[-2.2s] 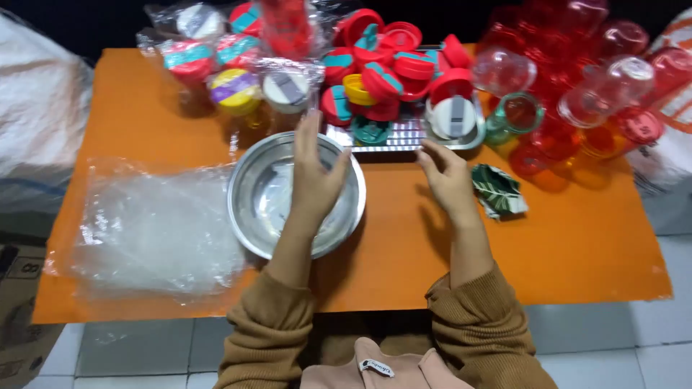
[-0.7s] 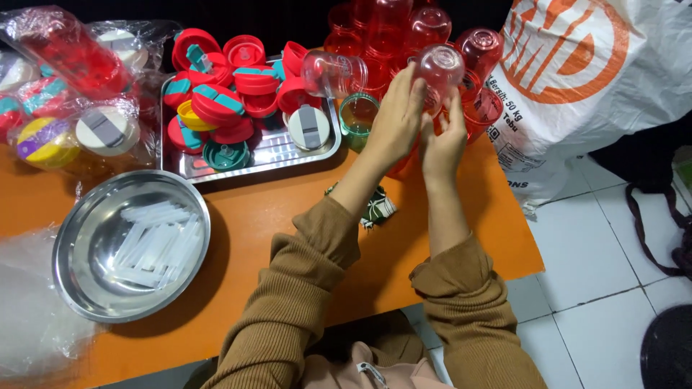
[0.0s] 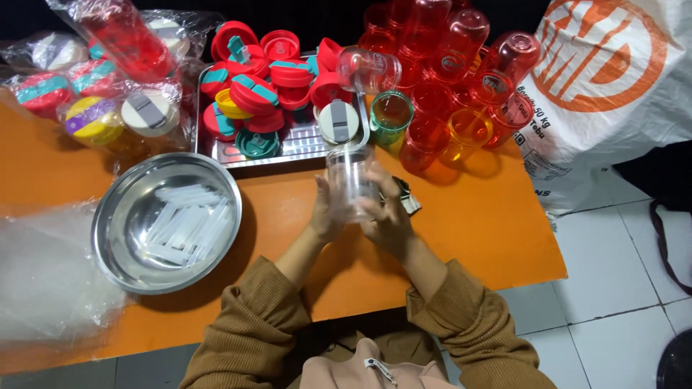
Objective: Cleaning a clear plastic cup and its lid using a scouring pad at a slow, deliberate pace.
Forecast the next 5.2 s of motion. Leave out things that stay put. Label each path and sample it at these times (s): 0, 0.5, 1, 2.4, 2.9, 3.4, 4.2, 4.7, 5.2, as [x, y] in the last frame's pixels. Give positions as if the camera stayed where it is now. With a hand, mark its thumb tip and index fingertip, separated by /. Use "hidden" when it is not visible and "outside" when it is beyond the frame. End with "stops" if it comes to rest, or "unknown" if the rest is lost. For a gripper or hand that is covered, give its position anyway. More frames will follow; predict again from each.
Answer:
clear plastic cup: [353, 185] [309, 190] [307, 189] [299, 183] [304, 181] [288, 177] [302, 179] stops
green and white scouring cloth: [407, 198] [377, 191] [331, 182] [292, 212] [289, 212] [295, 202] [292, 204] [292, 208] [294, 202]
left hand: [318, 172]/[353, 157] [281, 178]/[295, 166] [278, 171]/[298, 165] [268, 169]/[305, 159] [270, 170]/[304, 158] [260, 169]/[299, 154] [288, 170]/[313, 159] [276, 166]/[299, 153] [280, 168]/[307, 154]
right hand: [353, 200]/[357, 198] [374, 214]/[371, 190] [348, 191]/[321, 175] [288, 223]/[275, 209] [283, 222]/[272, 208] [298, 213]/[287, 190] [286, 211]/[273, 199] [287, 215]/[275, 204] [291, 211]/[279, 197]

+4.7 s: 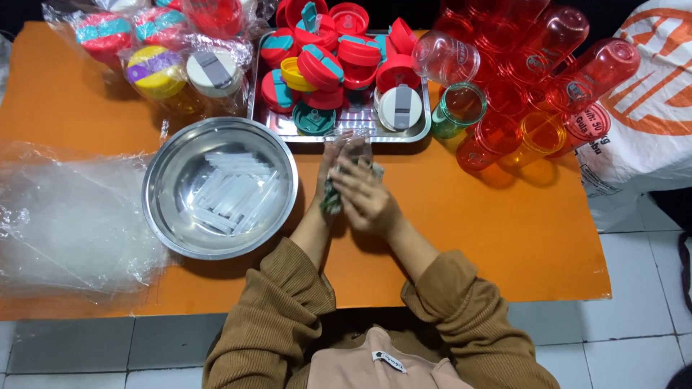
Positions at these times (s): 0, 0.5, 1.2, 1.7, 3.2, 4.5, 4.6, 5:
green and white scouring cloth: [339, 190] [345, 183] [342, 182] [343, 182] [359, 163] [341, 195] [342, 190] [343, 182]
left hand: [327, 145]/[352, 134] [333, 147]/[361, 137] [327, 143]/[377, 144] [325, 148]/[358, 140] [319, 145]/[352, 134] [318, 145]/[355, 135] [315, 142]/[355, 134] [312, 143]/[354, 134]
right hand: [340, 196]/[331, 184] [349, 193]/[339, 177] [338, 198]/[340, 171] [347, 195]/[332, 179] [367, 179]/[358, 156] [347, 205]/[327, 191] [348, 198]/[329, 184] [354, 197]/[344, 176]

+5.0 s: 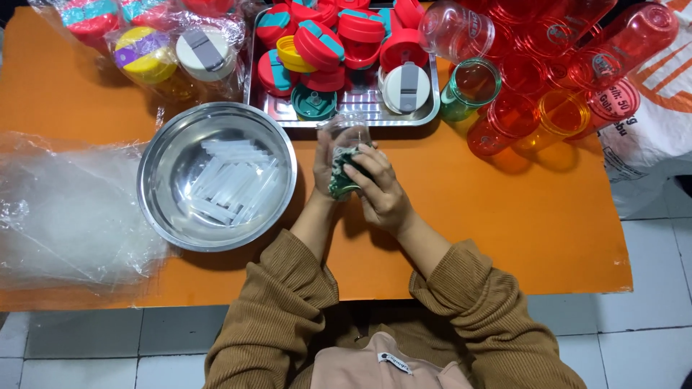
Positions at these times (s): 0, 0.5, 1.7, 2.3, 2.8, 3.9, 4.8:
clear plastic cup: [350, 147] [349, 149] [352, 153] [349, 153] [349, 149] [339, 141] [355, 160]
green and white scouring cloth: [344, 173] [352, 160] [371, 145] [362, 153] [353, 152] [342, 167] [369, 145]
left hand: [312, 132]/[357, 121] [323, 133]/[352, 119] [320, 129]/[353, 115] [318, 132]/[344, 111] [315, 133]/[343, 116] [311, 138]/[346, 122] [324, 139]/[352, 117]
right hand: [355, 189]/[344, 167] [364, 180]/[356, 153] [385, 169]/[375, 136] [373, 172]/[361, 145] [364, 172]/[350, 151] [352, 184]/[341, 166] [373, 169]/[374, 143]

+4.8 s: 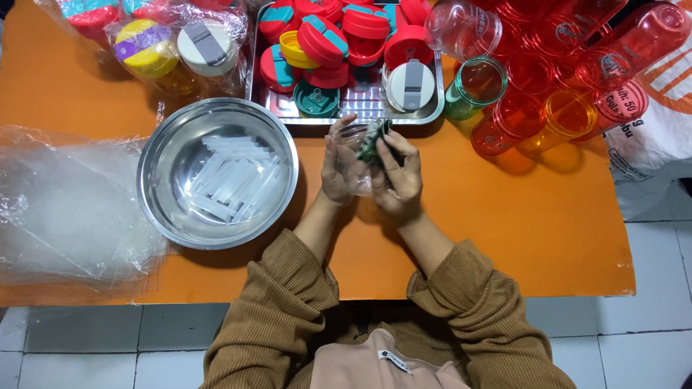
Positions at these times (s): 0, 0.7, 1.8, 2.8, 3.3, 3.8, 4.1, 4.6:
clear plastic cup: [358, 159] [354, 148] [348, 143] [353, 122] [350, 124] [363, 150] [363, 159] [367, 159]
green and white scouring cloth: [373, 144] [350, 176] [344, 178] [358, 155] [369, 154] [409, 154] [383, 145] [390, 145]
left hand: [327, 137]/[356, 114] [315, 134]/[346, 112] [306, 132]/[350, 116] [322, 121]/[370, 115] [317, 122]/[370, 120] [336, 137]/[352, 111] [345, 141]/[358, 118] [362, 152]/[355, 122]
right hand: [377, 168]/[378, 142] [359, 205]/[352, 178] [353, 198]/[337, 184] [377, 176]/[358, 160] [381, 169]/[369, 150] [433, 165]/[419, 140] [398, 156]/[386, 134] [390, 150]/[391, 136]

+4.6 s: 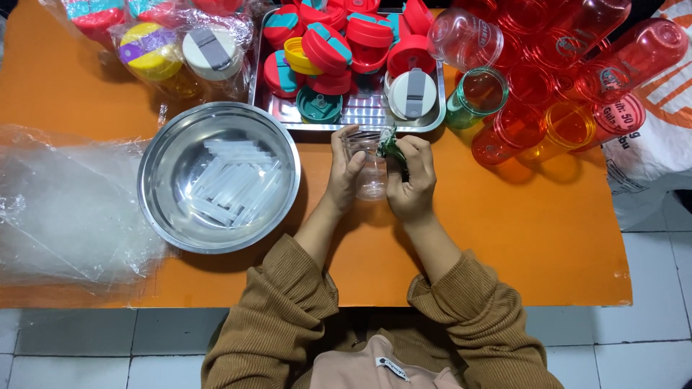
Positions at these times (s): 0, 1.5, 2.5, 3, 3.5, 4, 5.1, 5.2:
clear plastic cup: [369, 164] [375, 172] [373, 175] [374, 175] [371, 178] [373, 171] stops
green and white scouring cloth: [393, 150] [399, 161] [401, 163] [400, 161] [400, 164] [395, 163] [396, 166] [401, 164]
left hand: [364, 157]/[357, 127] [365, 152]/[372, 129] [357, 152]/[380, 131] [363, 155]/[373, 124] [349, 150]/[377, 132] [353, 148]/[374, 124] [348, 148]/[378, 130] [344, 142]/[382, 132]
right hand: [392, 155]/[394, 142] [407, 157]/[396, 152] [407, 164]/[398, 158] [405, 162]/[399, 155] [410, 158]/[400, 154] [405, 164]/[397, 160] [401, 165]/[395, 161] [409, 162]/[401, 159]

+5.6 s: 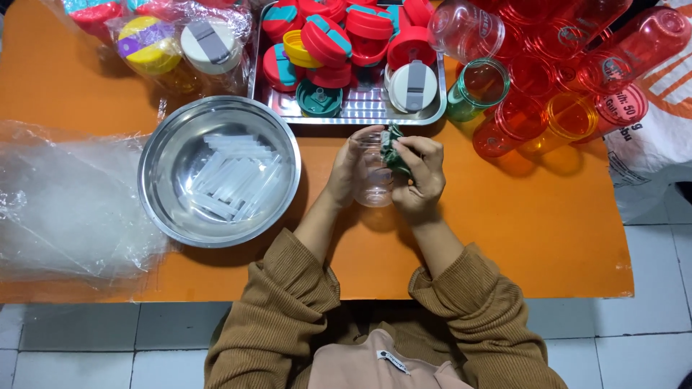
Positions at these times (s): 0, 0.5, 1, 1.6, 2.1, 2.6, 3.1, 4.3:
clear plastic cup: [374, 170] [375, 168] [372, 157] [370, 155] [368, 155] [378, 164] [372, 157] [397, 185]
green and white scouring cloth: [393, 150] [405, 156] [394, 156] [395, 157] [393, 162] [412, 160] [397, 162] [427, 158]
left hand: [351, 140]/[381, 128] [375, 162]/[377, 124] [382, 159]/[360, 120] [386, 163]/[357, 121] [372, 153]/[350, 114] [387, 174]/[376, 123] [386, 160]/[360, 121] [398, 199]/[408, 158]
right hand: [400, 155]/[393, 145] [411, 152]/[401, 146] [402, 156]/[394, 150] [400, 153]/[392, 144] [400, 158]/[393, 147] [416, 149]/[407, 143] [402, 157]/[396, 147] [415, 146]/[413, 147]

